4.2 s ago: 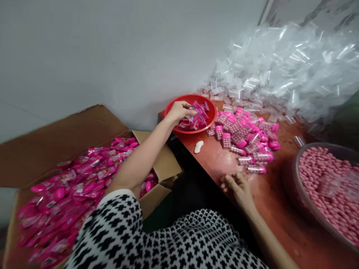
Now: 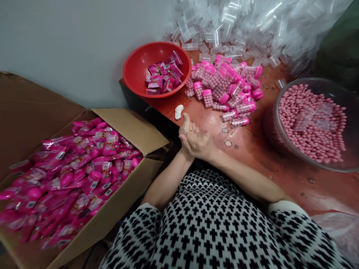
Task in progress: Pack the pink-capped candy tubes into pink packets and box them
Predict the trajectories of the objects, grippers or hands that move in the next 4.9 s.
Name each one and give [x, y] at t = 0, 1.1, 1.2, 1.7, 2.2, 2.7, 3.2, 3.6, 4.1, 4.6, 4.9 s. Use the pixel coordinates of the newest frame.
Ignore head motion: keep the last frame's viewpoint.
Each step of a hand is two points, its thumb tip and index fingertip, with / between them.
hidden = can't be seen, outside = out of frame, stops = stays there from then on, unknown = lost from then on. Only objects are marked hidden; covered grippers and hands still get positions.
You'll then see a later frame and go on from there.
pink packet: hidden hidden hidden [204, 115] [199, 129] [189, 127] [193, 120] [201, 116] [205, 117] stops
pink-capped candy tube: [208, 98] [208, 98] [208, 98] [208, 98] [208, 98] [207, 95] [208, 134] [210, 134] [210, 137] stops
left hand: [188, 115]/[196, 122] [198, 123]/[196, 113] [201, 126]/[201, 118] [204, 127]/[203, 118] [202, 130]/[200, 133] [192, 125]/[192, 128] [194, 119]/[195, 121] [207, 121]/[204, 123] [215, 125]/[211, 130] [217, 127]/[215, 132] [215, 127]/[213, 133]

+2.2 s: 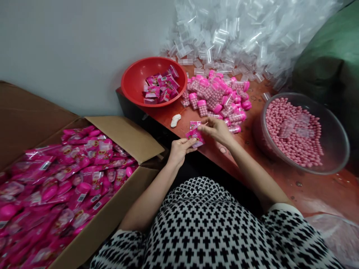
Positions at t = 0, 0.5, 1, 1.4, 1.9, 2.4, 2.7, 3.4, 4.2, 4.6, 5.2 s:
pink packet: [195, 137] [186, 135] [189, 129] [197, 125] [201, 127] [203, 128] [201, 128] [206, 136] [201, 131] [154, 133] hidden
pink-capped candy tube: [202, 108] [202, 106] [204, 142] [206, 142] [206, 145] [206, 145] [205, 145] [205, 151] [203, 141] [158, 135] hidden
left hand: [198, 139]/[196, 141] [189, 133]/[188, 137] [191, 128]/[191, 130] [202, 130]/[200, 131] [211, 133]/[207, 138] [212, 136]/[210, 140] [210, 135]/[209, 141] [212, 143]/[209, 150] [210, 138]/[208, 142] [163, 138]/[170, 136] [196, 133]/[196, 127]
right hand: [197, 126]/[202, 124] [205, 108]/[206, 107] [205, 145]/[205, 137] [208, 145]/[212, 137] [210, 144]/[215, 136] [209, 145]/[216, 136] [208, 145]/[215, 138] [217, 124]/[216, 129] [207, 146]/[210, 144] [201, 147]/[206, 145] [214, 139]/[217, 144]

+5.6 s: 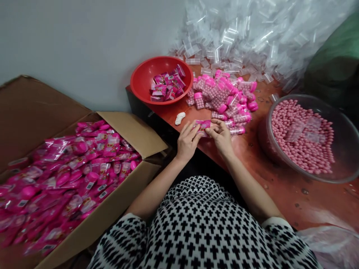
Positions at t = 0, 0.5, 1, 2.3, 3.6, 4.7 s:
pink packet: [203, 124] [191, 133] [179, 128] [200, 122] [206, 122] [201, 125]
pink-capped candy tube: [199, 100] [196, 100] [200, 107] [206, 140] [208, 139] [205, 141]
left hand: [202, 133]/[200, 125] [191, 134]/[191, 137] [177, 124]/[179, 127] [202, 125]/[201, 126] [213, 131]/[210, 134] [210, 134]/[207, 140]
right hand: [206, 128]/[212, 121] [196, 107]/[201, 106] [201, 107]/[202, 114] [206, 138]/[205, 139] [209, 138]/[206, 140] [208, 141]/[212, 139]

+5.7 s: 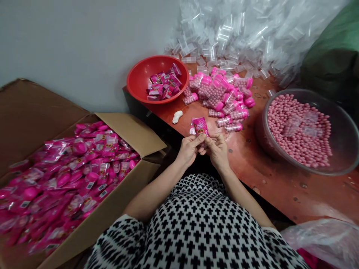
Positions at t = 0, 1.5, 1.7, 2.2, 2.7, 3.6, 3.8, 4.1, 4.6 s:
pink packet: hidden hidden [200, 122] [200, 136] [190, 134] [188, 127] [191, 124] [195, 124] [202, 123]
pink-capped candy tube: [223, 121] [223, 121] [223, 121] [223, 121] [220, 123] [204, 140] [201, 139] [202, 139] [206, 138]
left hand: [207, 134]/[203, 142] [197, 127]/[198, 123] [199, 128]/[200, 123] [197, 135]/[196, 136] [189, 132]/[189, 135] [189, 127]/[190, 128] [192, 125]/[193, 130] [195, 125]/[196, 130] [207, 129]/[205, 132]
right hand: [207, 139]/[210, 137] [206, 134]/[207, 137] [204, 125]/[208, 120] [200, 126]/[205, 124] [218, 132]/[217, 127] [208, 142]/[207, 148] [203, 142]/[203, 147] [205, 141]/[204, 146] [207, 141]/[204, 144]

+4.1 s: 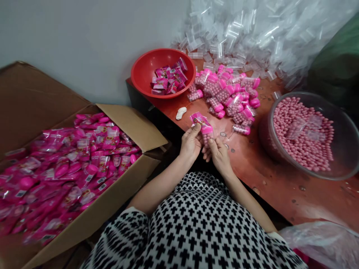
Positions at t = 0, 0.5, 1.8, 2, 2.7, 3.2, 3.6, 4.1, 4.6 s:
pink packet: [200, 122] [207, 120] [205, 125] [205, 126] [101, 131] hidden hidden hidden hidden
pink packet: hidden hidden hidden hidden hidden hidden [204, 120] [201, 135] [200, 135]
pink-capped candy tube: [208, 137] [211, 136] [210, 140] [208, 138] [101, 131] hidden hidden hidden hidden
left hand: [201, 123]/[201, 128] [213, 127]/[210, 130] [214, 132]/[209, 140] [212, 133]/[207, 142] [108, 136]/[134, 126] [200, 129]/[201, 123] [201, 127]/[203, 123] [205, 136]/[202, 138] [202, 133]/[200, 135]
right hand: [209, 139]/[207, 144] [212, 139]/[208, 142] [210, 140]/[207, 143] [211, 142]/[206, 144] [201, 140]/[202, 143] [210, 137]/[209, 143] [205, 123]/[209, 118] [218, 127]/[221, 125] [234, 140]/[237, 136]

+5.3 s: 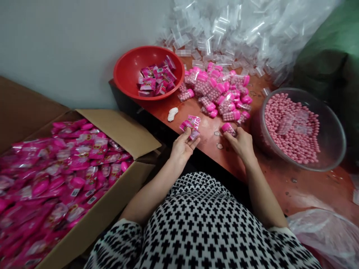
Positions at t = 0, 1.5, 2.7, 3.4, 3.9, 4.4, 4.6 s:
pink packet: [190, 130] [200, 125] [200, 126] [200, 129] stops
pink-capped candy tube: [229, 130] [206, 138] stops
left hand: [190, 128]/[190, 130] [207, 130]/[203, 136] [208, 134]/[205, 140] [210, 139]/[208, 144] [208, 137]/[205, 144] [207, 142]/[207, 148] [207, 141]/[206, 147]
right hand: [223, 132]/[229, 135] [203, 142]/[204, 143] [204, 142]/[204, 144] [204, 146]/[203, 148] [204, 145]/[204, 147] [206, 146]/[204, 150] [205, 146]/[205, 150]

